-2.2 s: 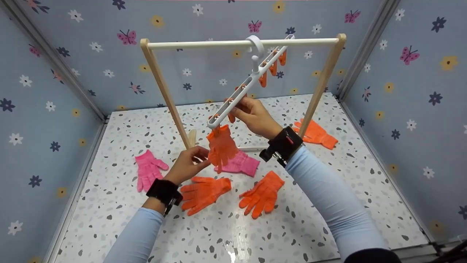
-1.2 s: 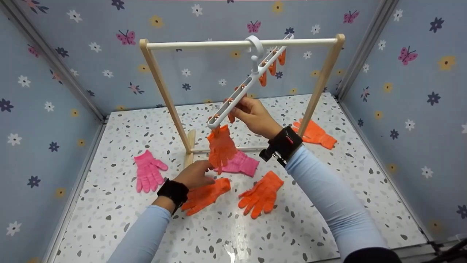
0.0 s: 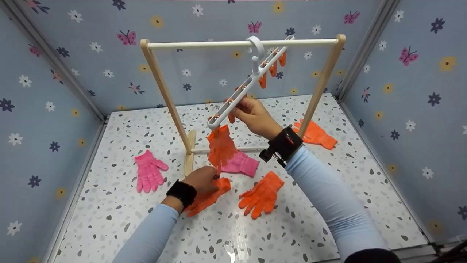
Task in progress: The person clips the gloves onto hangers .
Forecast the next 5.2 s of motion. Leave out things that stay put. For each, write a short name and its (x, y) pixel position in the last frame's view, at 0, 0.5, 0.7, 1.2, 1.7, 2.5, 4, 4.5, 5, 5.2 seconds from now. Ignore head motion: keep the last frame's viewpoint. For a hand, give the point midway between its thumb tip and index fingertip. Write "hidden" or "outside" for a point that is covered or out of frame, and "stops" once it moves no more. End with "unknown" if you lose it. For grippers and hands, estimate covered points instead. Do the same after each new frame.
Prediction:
orange knit glove: (209, 197) (208, 197) (208, 197) (208, 196) (209, 192) (208, 183) (212, 161) (212, 155) (212, 151) (213, 149)
left hand: (212, 182) (212, 183) (211, 183) (211, 183) (211, 177) (215, 165) (210, 143) (209, 140) (209, 137) (209, 135)

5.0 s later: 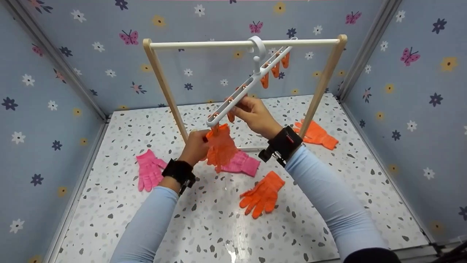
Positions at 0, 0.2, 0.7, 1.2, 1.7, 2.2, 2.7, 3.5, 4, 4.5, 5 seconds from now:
orange knit glove: (214, 150) (214, 148) (218, 143) (223, 139) (227, 138) (229, 138) (232, 138) (234, 137) (234, 136) stops

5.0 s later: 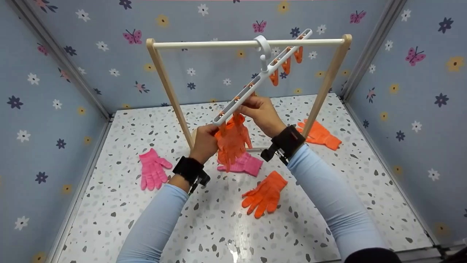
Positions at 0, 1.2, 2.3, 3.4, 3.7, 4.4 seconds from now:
orange knit glove: (240, 134) (242, 134) (244, 134) (245, 134) (245, 134) (249, 138)
orange knit glove: (231, 146) (232, 147) (233, 147) (235, 149) (236, 150) (245, 154)
left hand: (217, 130) (219, 129) (213, 112) (221, 118) (225, 119) (237, 123)
right hand: (229, 102) (230, 102) (231, 103) (245, 104) (250, 106) (251, 113)

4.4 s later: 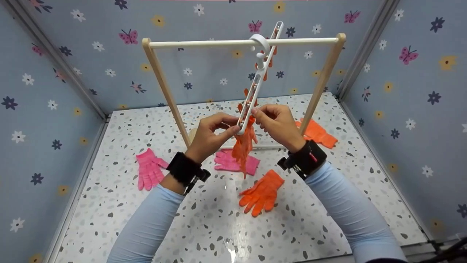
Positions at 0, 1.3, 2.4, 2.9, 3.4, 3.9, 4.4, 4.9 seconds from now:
orange knit glove: (247, 137) (245, 146) (256, 144) (264, 143) (267, 140) (270, 139) stops
orange knit glove: (242, 152) (251, 157) (261, 158) (271, 156) (278, 154) (285, 151) (289, 147) (291, 144)
left hand: (234, 122) (236, 98) (248, 90) (250, 90) (252, 92) (254, 96) stops
right hand: (248, 112) (250, 115) (262, 114) (272, 113) (277, 110) (281, 108) (286, 107) (297, 104)

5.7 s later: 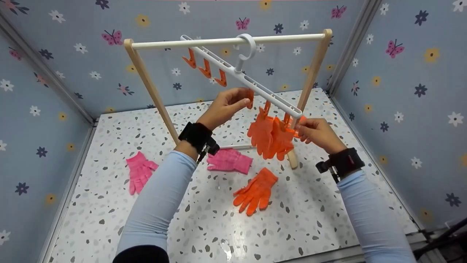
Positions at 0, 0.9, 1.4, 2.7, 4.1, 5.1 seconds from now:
orange knit glove: (257, 191) (257, 191) (257, 191) (255, 191) (258, 185) (259, 171)
right hand: (290, 126) (278, 158) (267, 173) (263, 178) (261, 171) (257, 158)

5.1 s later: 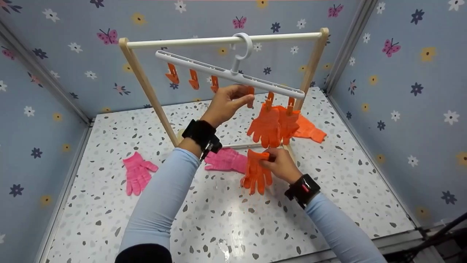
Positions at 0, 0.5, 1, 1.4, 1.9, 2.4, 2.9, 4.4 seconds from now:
orange knit glove: (257, 170) (256, 165) (255, 159) (254, 155) (254, 150) (253, 147) (252, 144) (250, 135)
right hand: (255, 158) (253, 152) (250, 145) (249, 140) (249, 134) (249, 132) (248, 129) (248, 120)

